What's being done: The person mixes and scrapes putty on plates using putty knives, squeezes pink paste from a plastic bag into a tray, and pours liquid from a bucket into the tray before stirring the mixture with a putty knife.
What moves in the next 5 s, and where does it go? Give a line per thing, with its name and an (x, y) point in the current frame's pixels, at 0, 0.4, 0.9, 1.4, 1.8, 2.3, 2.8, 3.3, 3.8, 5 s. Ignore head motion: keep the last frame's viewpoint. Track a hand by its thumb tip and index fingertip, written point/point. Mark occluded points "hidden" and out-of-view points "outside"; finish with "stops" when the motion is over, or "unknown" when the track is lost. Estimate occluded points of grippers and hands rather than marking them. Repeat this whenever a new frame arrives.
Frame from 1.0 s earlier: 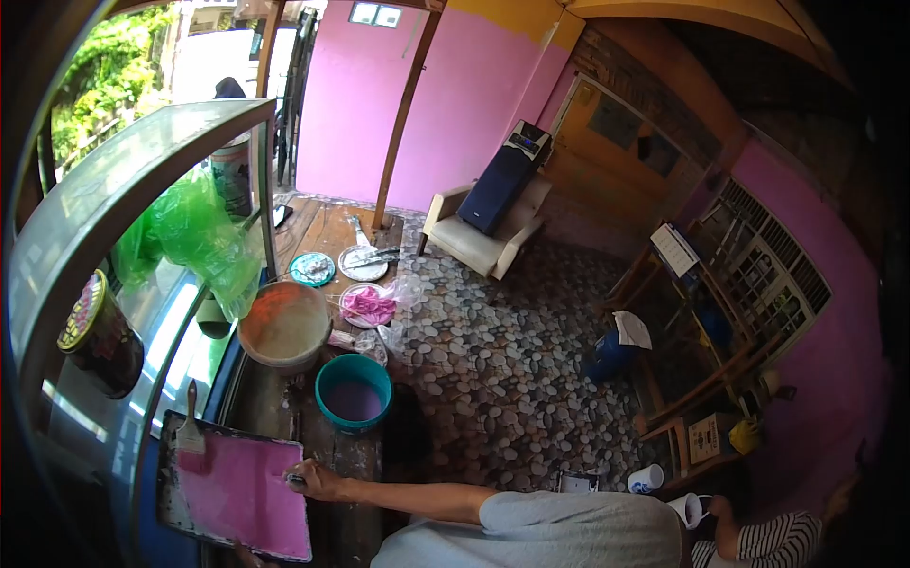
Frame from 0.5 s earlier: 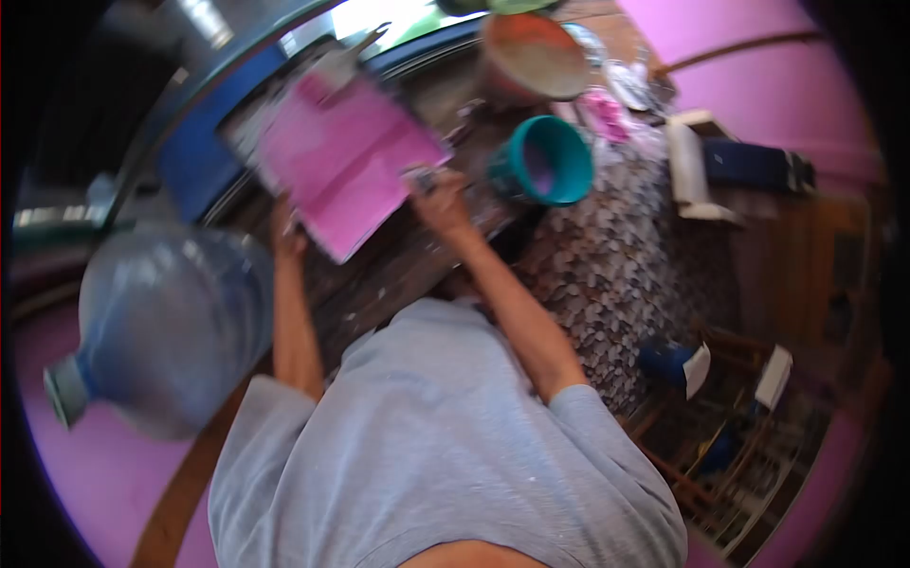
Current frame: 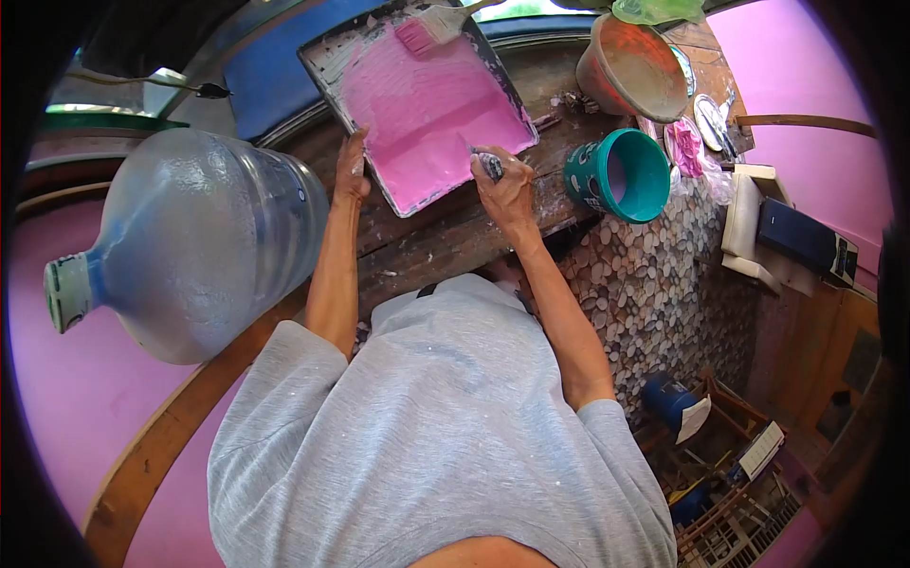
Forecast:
putty knife with paint-stained dark handle: (483, 160) (453, 175) (429, 191) (439, 186) (473, 176) (484, 169) (499, 163) (511, 153) (531, 142) (463, 182)
left hand: (353, 155)/(363, 123) (354, 135)/(368, 123) (357, 142)/(371, 118) (366, 149)/(368, 125) (363, 129)/(368, 123) stops
right hand: (475, 159)/(479, 153) (450, 178)/(455, 169) (425, 194)/(427, 180) (437, 188)/(440, 176) (468, 177)/(471, 169) (474, 172)/(477, 167) (488, 161)/(492, 159) (504, 149)/(506, 147) (525, 138)/(528, 136) (457, 185)/(461, 173)

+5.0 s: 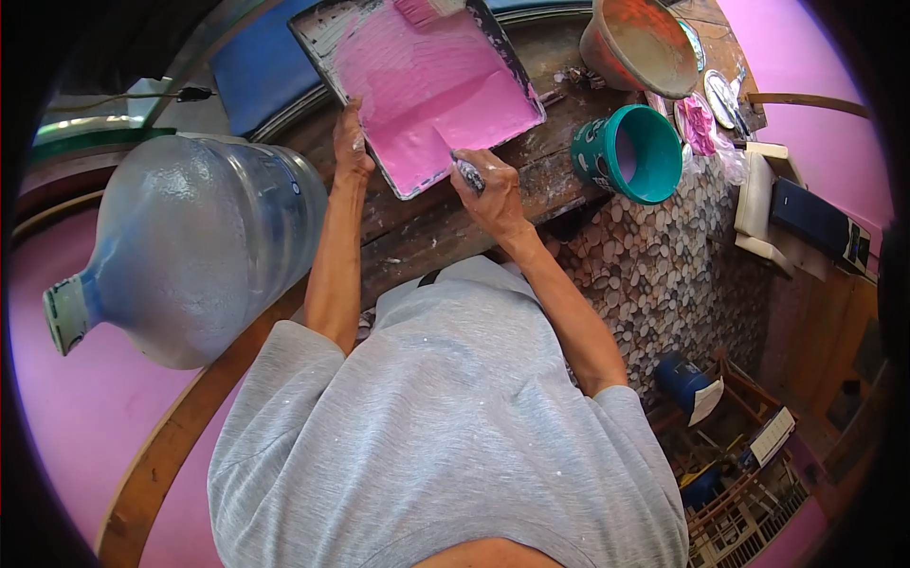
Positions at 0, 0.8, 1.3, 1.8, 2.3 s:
putty knife with paint-stained dark handle: (461, 166) (490, 153) (466, 163) (509, 137) (520, 137)
right hand: (455, 169)/(459, 156) (482, 153)/(488, 142) (461, 164)/(465, 150) (501, 137)/(505, 130) (515, 132)/(520, 129)

